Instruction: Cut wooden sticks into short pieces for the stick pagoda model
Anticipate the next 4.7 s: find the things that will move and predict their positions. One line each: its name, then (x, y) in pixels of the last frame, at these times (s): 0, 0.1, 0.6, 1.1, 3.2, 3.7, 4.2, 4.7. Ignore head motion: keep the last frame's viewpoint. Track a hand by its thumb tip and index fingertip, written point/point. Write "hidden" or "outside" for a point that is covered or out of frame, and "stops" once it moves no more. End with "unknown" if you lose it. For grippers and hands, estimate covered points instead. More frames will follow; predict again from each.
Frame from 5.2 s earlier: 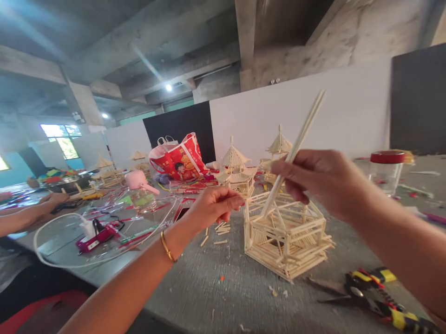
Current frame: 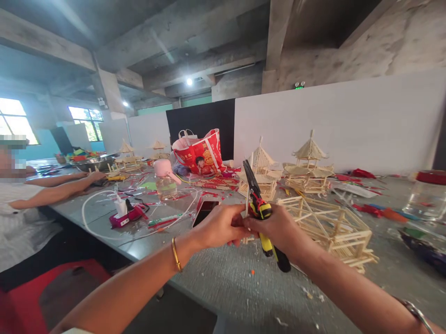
yellow and black snips: (261, 210) (260, 211) (266, 203) (260, 213) (258, 262) (262, 268) (271, 270) (257, 271)
long pale wooden sticks: (247, 204) (247, 205) (253, 189) (245, 204) (239, 223) (239, 225) (241, 219) (237, 227)
left hand: (253, 234)/(256, 225) (256, 236)/(257, 224) (250, 224)/(250, 224) (243, 228)/(240, 235) (224, 244)/(219, 249) (225, 250)/(224, 256) (223, 247)/(221, 254) (225, 241)/(223, 249)
right hand: (245, 221)/(253, 223) (245, 221)/(253, 223) (248, 214)/(255, 217) (244, 217)/(249, 223) (260, 279)/(259, 279) (266, 288)/(260, 282) (277, 294)/(276, 296) (261, 289)/(251, 297)

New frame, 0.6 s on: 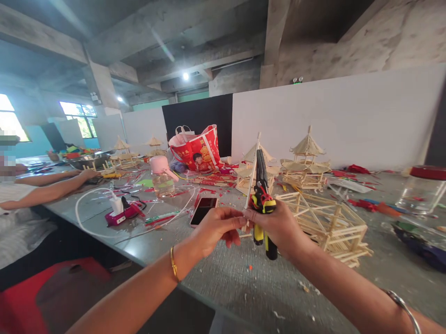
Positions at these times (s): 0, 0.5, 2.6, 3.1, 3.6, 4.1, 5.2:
yellow and black snips: (263, 199) (258, 209) (256, 258) (260, 264) (268, 265) (254, 267) (259, 256)
long pale wooden sticks: (250, 186) (243, 201) (236, 219) (237, 222) (239, 216) (234, 224) (244, 213)
left hand: (248, 220)/(248, 221) (240, 225)/(238, 231) (222, 241)/(217, 246) (222, 247)/(222, 253) (220, 244)/(219, 251) (223, 238)/(221, 246) (222, 239)/(222, 248)
right hand: (245, 211)/(253, 214) (242, 214)/(247, 219) (258, 275)/(257, 274) (263, 283)/(257, 277) (274, 290)/(273, 291) (259, 285)/(248, 293) (266, 271)/(262, 274)

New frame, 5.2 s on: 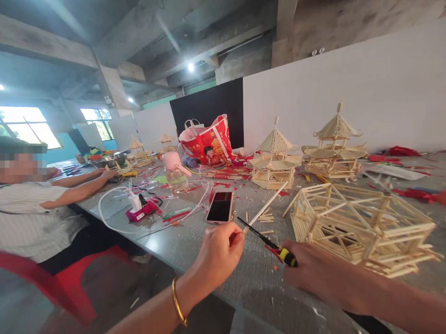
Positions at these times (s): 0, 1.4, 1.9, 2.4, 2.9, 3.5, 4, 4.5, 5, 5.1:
yellow and black snips: (284, 255) (279, 256) (280, 258) (277, 264) (287, 254) (270, 235) (308, 245) (309, 252) (293, 254) (288, 257)
long pale wooden sticks: (265, 208) (260, 227) (250, 227) (257, 221) (266, 209) (225, 230) (293, 266) (241, 223) (247, 224) (247, 227)
left hand: (242, 236)/(242, 246) (238, 242)/(238, 246) (239, 238)/(238, 241) (247, 233)/(244, 240) (237, 236)/(235, 250) (195, 217)/(198, 217) (252, 215)/(251, 222) (245, 224)/(244, 233) (241, 235)/(242, 241) (240, 237)/(242, 244)
right hand: (294, 272)/(289, 275) (287, 280)/(290, 278) (283, 280)/(282, 288) (283, 278)/(269, 285) (287, 269)/(288, 273) (266, 247)/(265, 241) (288, 259)/(299, 268) (292, 259)/(297, 265) (288, 269)/(286, 278) (288, 266)/(277, 273)

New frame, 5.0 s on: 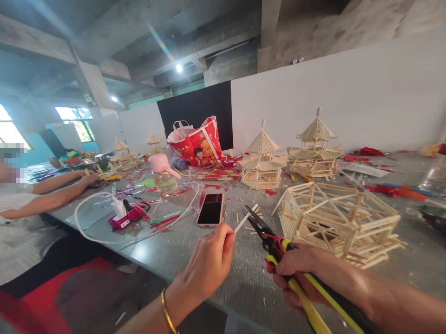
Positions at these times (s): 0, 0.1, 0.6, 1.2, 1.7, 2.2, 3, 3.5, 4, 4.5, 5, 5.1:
yellow and black snips: (283, 255) (278, 258) (291, 258) (319, 286) (325, 280) (321, 282) (319, 278) (316, 277) (320, 271) (279, 196) (283, 199) (283, 199)
long pale wooden sticks: (238, 227) (238, 231) (234, 231) (294, 284) (298, 276) (292, 281) (309, 299) (246, 201) (255, 205) (261, 205) (265, 206) (265, 207)
left hand: (232, 239)/(233, 245) (231, 242)/(233, 248) (230, 234)/(229, 242) (286, 244)/(282, 249) (257, 223)/(256, 226) (250, 215)/(245, 217) (255, 258)/(257, 262) (252, 220)/(247, 222) (257, 227)/(251, 228) (267, 232)/(263, 232) (265, 235)/(262, 237) (265, 235)/(262, 237)
right hand: (279, 271)/(277, 281) (278, 268)/(268, 276) (287, 252)/(280, 273) (296, 302)/(296, 295) (300, 288)/(294, 293) (308, 304)/(303, 306) (327, 304)/(318, 315) (312, 286)/(299, 304) (299, 279)/(294, 282) (262, 205)/(262, 197) (265, 207)/(269, 205) (265, 206)/(269, 205)

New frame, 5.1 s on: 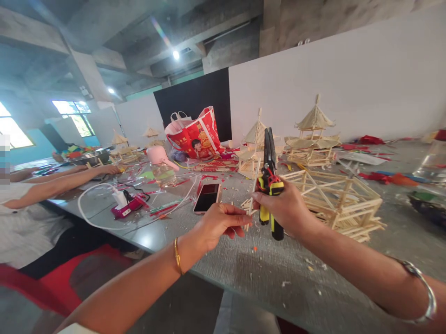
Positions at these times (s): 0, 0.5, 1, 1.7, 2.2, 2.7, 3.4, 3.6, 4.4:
yellow and black snips: (270, 186) (272, 186) (271, 186) (271, 187) (262, 229) (259, 228) (257, 224) stops
long pale wooden sticks: (254, 193) (254, 194) (254, 194) (253, 195) (223, 176) (236, 178) (241, 179) (243, 180) (239, 189)
left hand: (252, 219)/(250, 221) (253, 221)/(251, 222) (254, 220)/(251, 224) (251, 221)/(247, 225) (216, 203)/(216, 205) (224, 206)/(223, 208) (222, 204)/(226, 206) (221, 204)/(224, 206) (226, 204)/(225, 212)
right hand: (253, 193)/(257, 192) (255, 194)/(259, 192) (254, 194)/(259, 194) (253, 195)/(257, 197) (262, 236)/(258, 236) (259, 234)/(255, 234) (256, 232)/(253, 231) (258, 231)/(255, 230) (254, 237)/(256, 237)

